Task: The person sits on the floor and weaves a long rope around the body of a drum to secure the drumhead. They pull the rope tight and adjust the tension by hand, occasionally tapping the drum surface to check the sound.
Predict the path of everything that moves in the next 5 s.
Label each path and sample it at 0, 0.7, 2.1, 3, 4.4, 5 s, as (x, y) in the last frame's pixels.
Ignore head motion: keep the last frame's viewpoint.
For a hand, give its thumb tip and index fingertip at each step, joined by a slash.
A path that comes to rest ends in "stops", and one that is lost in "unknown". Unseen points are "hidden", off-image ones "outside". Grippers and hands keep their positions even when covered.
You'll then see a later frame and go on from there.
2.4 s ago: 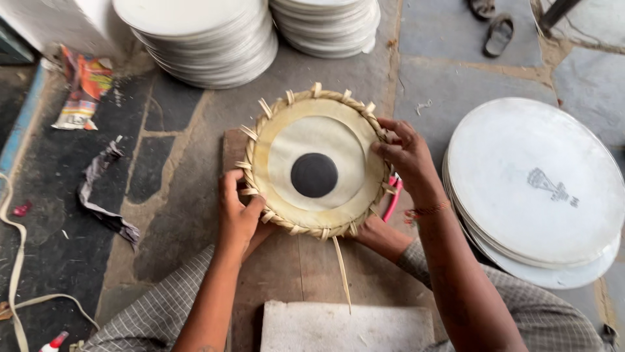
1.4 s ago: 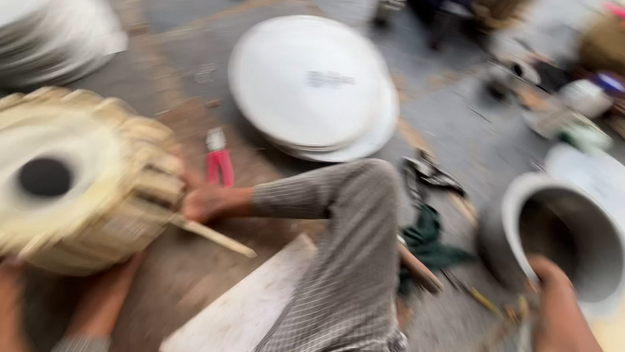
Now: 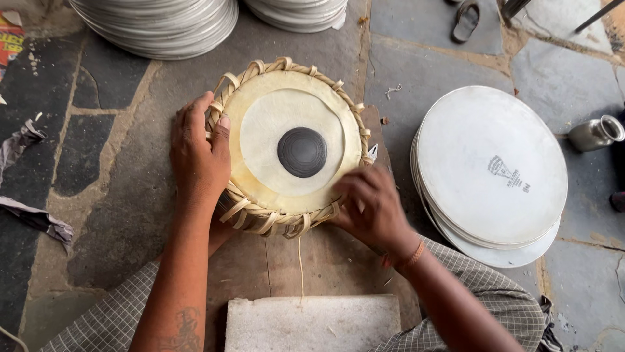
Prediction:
left hand: (227, 120)/(210, 97) (227, 129)/(213, 102) (298, 180)/(310, 153) (219, 100)/(211, 77) (215, 101)/(228, 93) (219, 111)/(224, 100)
right hand: (342, 203)/(340, 192) (359, 152)/(350, 125) (301, 259)/(301, 225) (304, 249)/(313, 210) (245, 250)/(258, 190) (341, 199)/(346, 179)

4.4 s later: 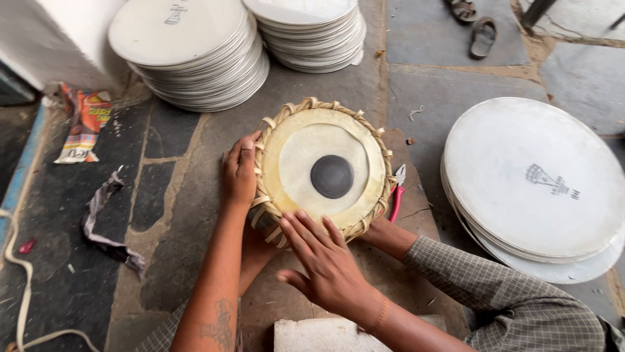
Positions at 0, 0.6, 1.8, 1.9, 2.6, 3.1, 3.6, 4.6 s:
tabla drum with rawhide lacing: (322, 171) (321, 181) (303, 166) (303, 164) (313, 169) (315, 170) (325, 181) (308, 134)
left hand: (248, 139)/(259, 131) (252, 146)/(256, 137) (246, 134)/(237, 129) (245, 137)/(236, 134) (305, 188)/(282, 188) (308, 239)/(292, 237) (287, 126)/(265, 118) (260, 75)/(245, 76)
right hand: (280, 269)/(288, 213) (367, 216)/(371, 197) (359, 238)/(352, 201) (377, 232)/(377, 186) (371, 271)/(384, 235) (430, 168)/(421, 158) (384, 237)/(380, 225) (362, 128)/(358, 123)

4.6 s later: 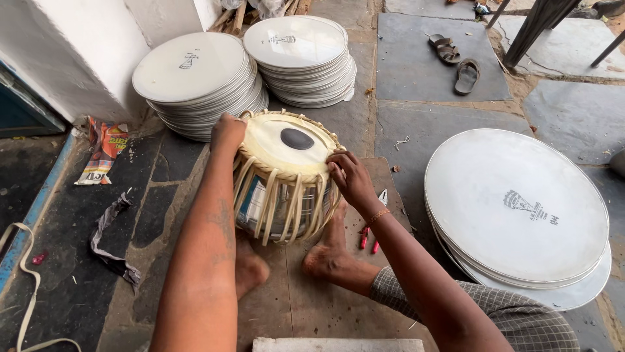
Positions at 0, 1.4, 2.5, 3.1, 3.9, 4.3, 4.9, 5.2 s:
tabla drum with rawhide lacing: (286, 173) (282, 239) (282, 217) (266, 207) (271, 216) (279, 201) (292, 210) (288, 223)
left hand: (245, 124)/(234, 125) (232, 192)/(230, 182) (220, 180)/(221, 175) (201, 187)/(188, 184) (209, 190)/(206, 183) (215, 195)/(212, 193) (247, 222)/(233, 223) (232, 203)/(220, 201)
right hand: (330, 166)/(328, 162) (345, 244)/(337, 225) (305, 285)/(301, 257) (318, 241)/(312, 217) (298, 269)/(297, 233) (328, 273)/(325, 239) (316, 288)/(313, 253) (324, 292)/(323, 267)

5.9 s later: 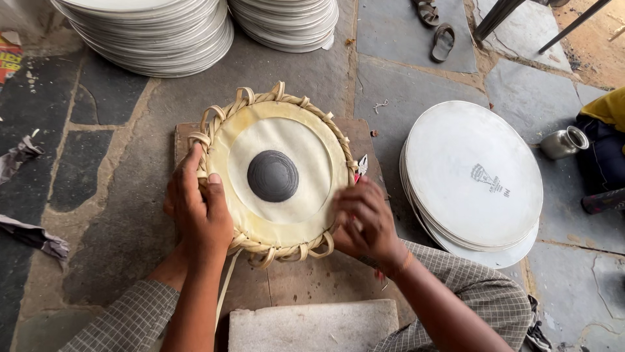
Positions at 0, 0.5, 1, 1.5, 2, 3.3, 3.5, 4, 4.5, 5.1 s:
tabla drum with rawhide lacing: (273, 174) (278, 176) (280, 175) (282, 182) (274, 158) (284, 188) (285, 186) (287, 191) stops
left hand: (217, 178)/(199, 148) (219, 184)/(202, 155) (221, 185)/(203, 156) (219, 188)/(204, 160) (226, 175)/(207, 159) (231, 138)/(210, 116) (228, 139)/(207, 119) (232, 137)/(209, 117) (235, 141)/(211, 120) (240, 143)/(218, 123)
right hand: (339, 212)/(334, 203) (347, 184)/(350, 177) (332, 168)/(323, 130) (342, 226)/(339, 189) (325, 151)/(319, 128) (342, 246)/(348, 227) (300, 295)/(311, 257) (318, 282)/(322, 233) (319, 290)/(322, 231) (335, 298)/(321, 238)

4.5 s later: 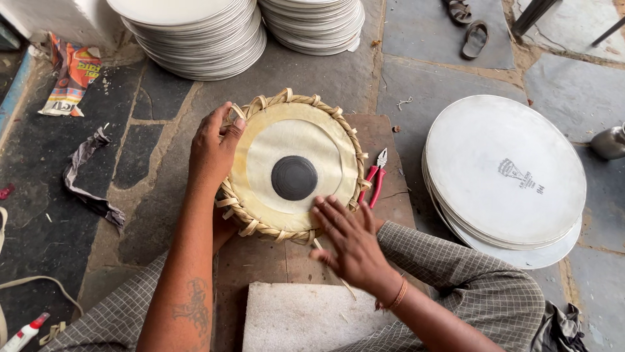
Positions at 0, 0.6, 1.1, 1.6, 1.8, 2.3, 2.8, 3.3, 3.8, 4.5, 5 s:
tabla drum with rawhide lacing: (291, 166) (294, 168) (292, 163) (283, 154) (280, 140) (285, 144) (299, 154) (298, 148) (294, 151) (294, 156) (297, 150)
left hand: (244, 120)/(227, 104) (249, 123)/(233, 107) (244, 118)/(225, 103) (228, 106)/(215, 112) (219, 99)/(212, 110) (230, 130)/(219, 137) (273, 179)/(261, 184) (255, 108)/(238, 94) (253, 132)/(237, 108) (244, 137)/(229, 113) (239, 129)/(228, 112)
right hand: (312, 252)/(318, 202) (325, 260)/(316, 208) (308, 271)/(310, 215) (312, 253)/(312, 203) (332, 170)/(342, 132) (382, 168)/(432, 126) (336, 200)/(328, 180) (393, 187)/(394, 154) (349, 154)/(337, 124) (356, 176)/(351, 145) (309, 239)/(312, 203)

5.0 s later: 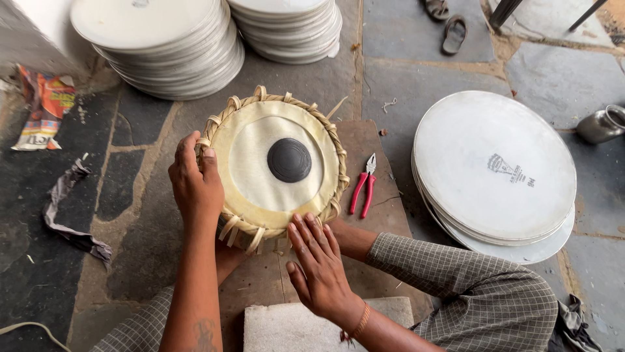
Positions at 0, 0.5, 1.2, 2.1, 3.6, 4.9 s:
tabla drum with rawhide lacing: (273, 168) (265, 180) (269, 186) (280, 184) (264, 160) (259, 181)
left hand: (209, 153)/(197, 136) (198, 172)/(188, 191) (207, 153)/(200, 134) (210, 162)/(202, 141) (206, 160)/(193, 179) (200, 153)/(192, 135)
right hand: (292, 263)/(292, 224) (325, 168)/(315, 145) (315, 183)/(306, 148) (301, 289)/(288, 243) (322, 204)/(325, 195) (280, 212)/(274, 156)

